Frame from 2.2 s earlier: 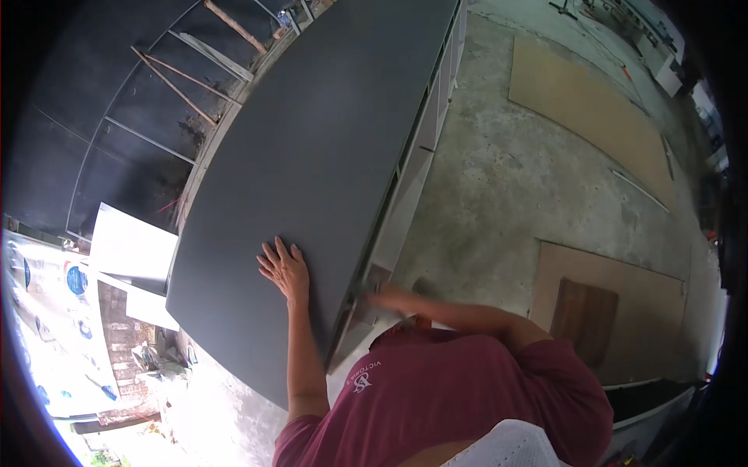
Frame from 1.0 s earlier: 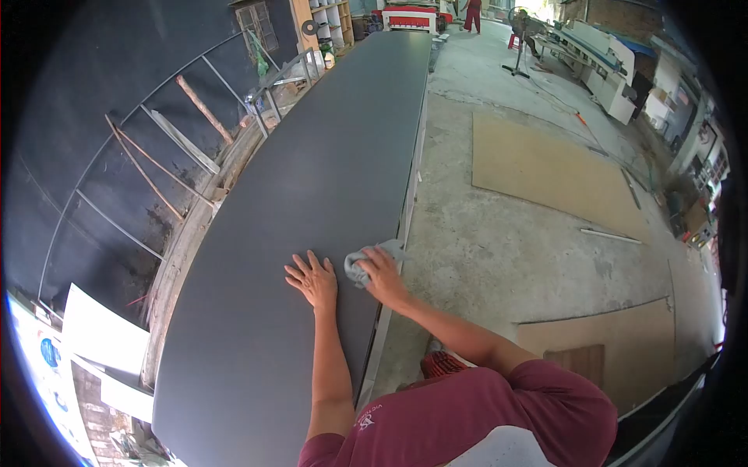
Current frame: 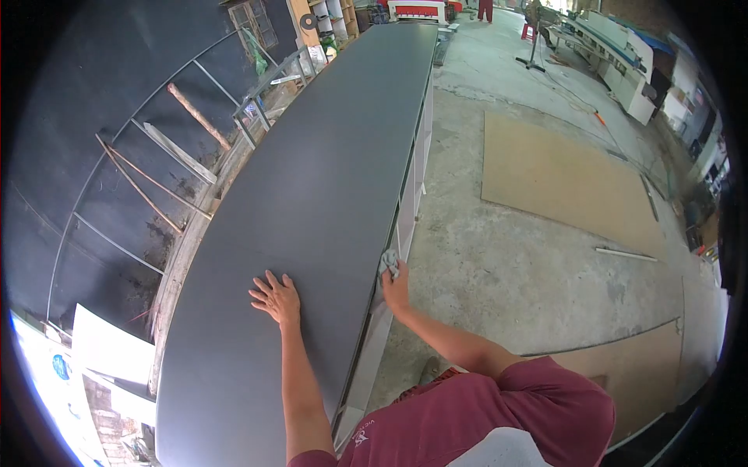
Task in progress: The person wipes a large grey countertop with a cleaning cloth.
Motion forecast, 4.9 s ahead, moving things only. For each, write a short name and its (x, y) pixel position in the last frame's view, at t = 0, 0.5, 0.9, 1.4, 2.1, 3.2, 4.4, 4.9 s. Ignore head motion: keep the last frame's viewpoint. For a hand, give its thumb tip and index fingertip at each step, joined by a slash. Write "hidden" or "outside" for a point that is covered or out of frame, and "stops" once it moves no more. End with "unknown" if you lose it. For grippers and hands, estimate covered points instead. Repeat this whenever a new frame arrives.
grey cleaning cloth: (389, 263) (389, 301) (394, 258) (423, 150) (421, 119) (418, 150) (431, 99) (436, 53)
right hand: (385, 271)/(394, 261) (388, 282)/(389, 276) (392, 275)/(394, 259) (421, 160)/(426, 153) (422, 124)/(427, 116) (420, 139)/(423, 141) (432, 95)/(433, 96) (438, 54)/(439, 54)

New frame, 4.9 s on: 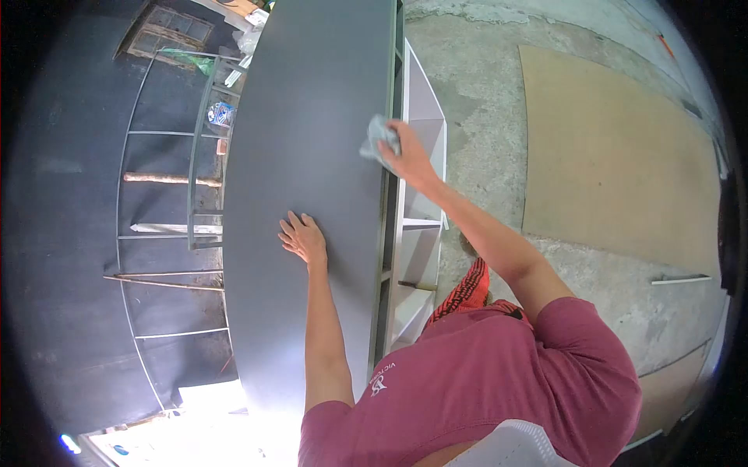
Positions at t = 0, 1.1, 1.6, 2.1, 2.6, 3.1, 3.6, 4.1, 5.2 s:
grey cleaning cloth: (379, 140) (402, 68) (420, 62) outside outside outside (406, 12) outside outside
left hand: (305, 220)/(289, 216) (340, 51)/(325, 49) (330, 24)/(315, 25) (330, 24)/(316, 26) (326, 25)/(314, 28) (318, 22)/(305, 26) (316, 21)/(303, 26) (317, 20)/(304, 25) outside
right hand: (385, 152)/(392, 133) (399, 55)/(400, 57) (414, 55)/(413, 54) outside outside outside (407, 4)/(410, 7) outside outside

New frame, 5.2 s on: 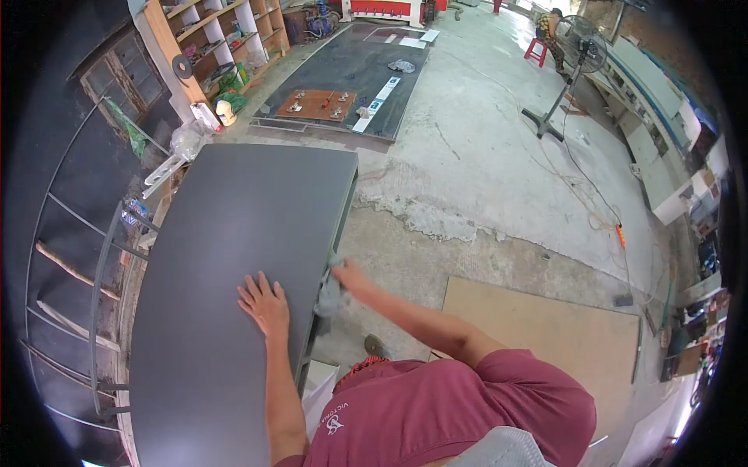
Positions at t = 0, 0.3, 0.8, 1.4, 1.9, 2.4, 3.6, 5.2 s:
grey cleaning cloth: (330, 286) (328, 240) (341, 238) (343, 268) (359, 166) (292, 197) (269, 149) (244, 296)
left hand: (273, 286)/(256, 276) (271, 274)/(256, 263) (266, 256)/(251, 247) (265, 254)/(250, 245) (260, 249)/(245, 243) (262, 293)/(244, 298) (258, 298)/(239, 306) (258, 331)/(239, 333)
right hand: (332, 268)/(336, 263) (337, 234)/(342, 225) (347, 218)/(346, 218) (348, 247)/(347, 246) (362, 159)/(370, 155) (311, 202)/(295, 196) (270, 154)/(274, 139) (265, 288)/(249, 290)

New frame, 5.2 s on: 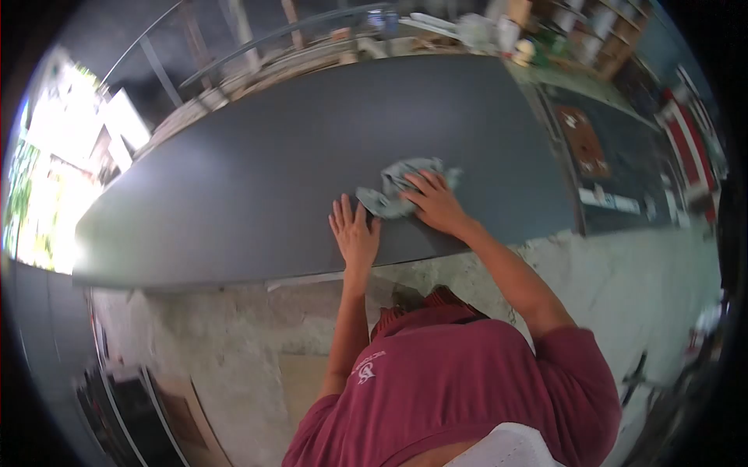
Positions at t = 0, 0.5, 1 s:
grey cleaning cloth: (404, 187) (507, 97) hidden
left hand: (377, 218)/(364, 199) (281, 217)/(260, 217) unknown
right hand: (423, 205)/(413, 190) (515, 106)/(520, 99) unknown

